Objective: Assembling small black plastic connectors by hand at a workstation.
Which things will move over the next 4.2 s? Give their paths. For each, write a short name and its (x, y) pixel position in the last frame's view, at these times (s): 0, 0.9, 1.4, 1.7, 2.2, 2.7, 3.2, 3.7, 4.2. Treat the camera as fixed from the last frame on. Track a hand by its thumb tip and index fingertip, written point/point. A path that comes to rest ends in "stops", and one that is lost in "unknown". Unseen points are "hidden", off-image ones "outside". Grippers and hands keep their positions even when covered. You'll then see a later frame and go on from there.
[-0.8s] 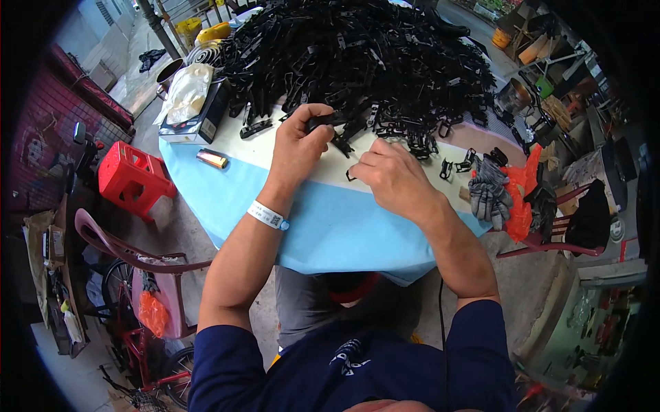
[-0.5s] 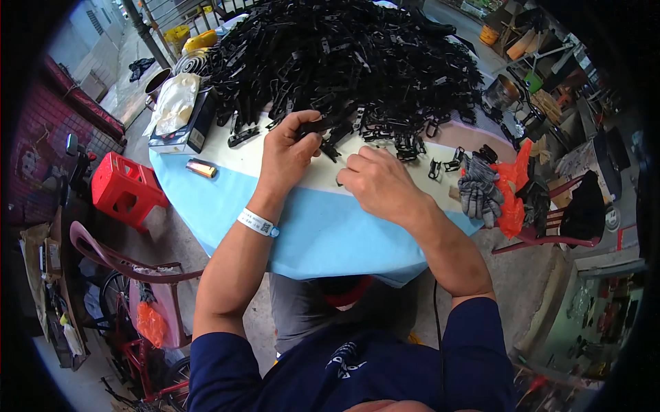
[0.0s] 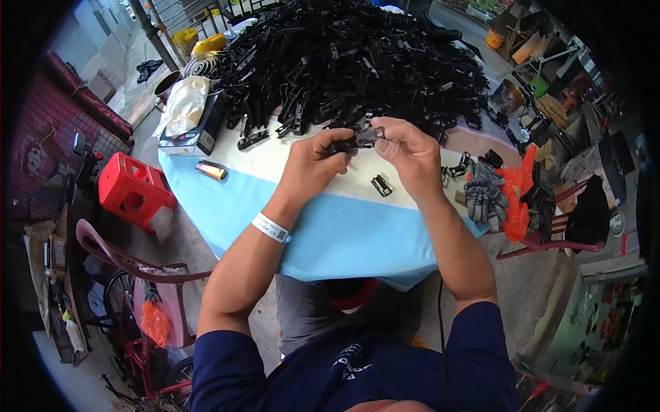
black plastic connector body: (349, 143) (330, 147) (343, 138) (345, 150) (348, 143) (367, 227) stops
small black plastic clip: (371, 134) (409, 126) (377, 141) (361, 147) (359, 144) hidden hidden hidden hidden
small black plastic clip: (382, 185) (382, 185) (382, 185) (382, 185) (382, 185) (382, 185) (377, 180) (359, 152) hidden
black plastic connector body: hidden hidden hidden hidden hidden (330, 151) (341, 140) (344, 154) (348, 160)
left hand: (344, 156)/(349, 135) (336, 148)/(342, 144) (342, 152)/(344, 134) (346, 160)/(350, 139) (345, 154)/(349, 134) (313, 144)/(325, 131) (327, 154)/(331, 140) (344, 164)/(354, 140) (339, 159)/(350, 146)
right hand: (376, 145)/(377, 141) (407, 131)/(408, 114) (386, 127)/(378, 123) (368, 136)/(364, 136) (365, 140)/(362, 135) (368, 154)/(366, 149) (384, 182)/(386, 174) (371, 157)/(368, 146) (363, 159)/(363, 144)

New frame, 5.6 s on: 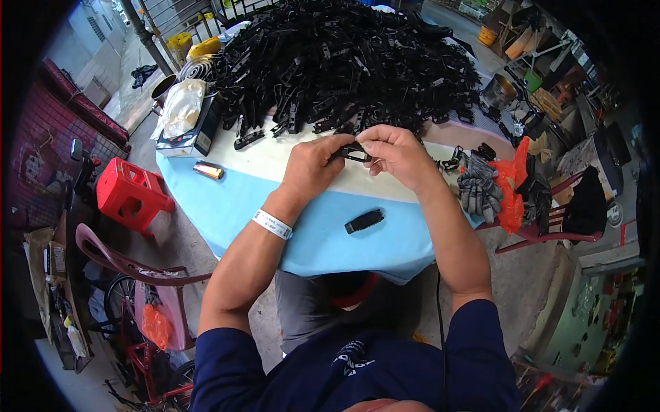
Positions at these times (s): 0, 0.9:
black plastic connector body: (346, 150) (338, 215)
left hand: (339, 160)/(349, 137) (328, 147)/(340, 128)

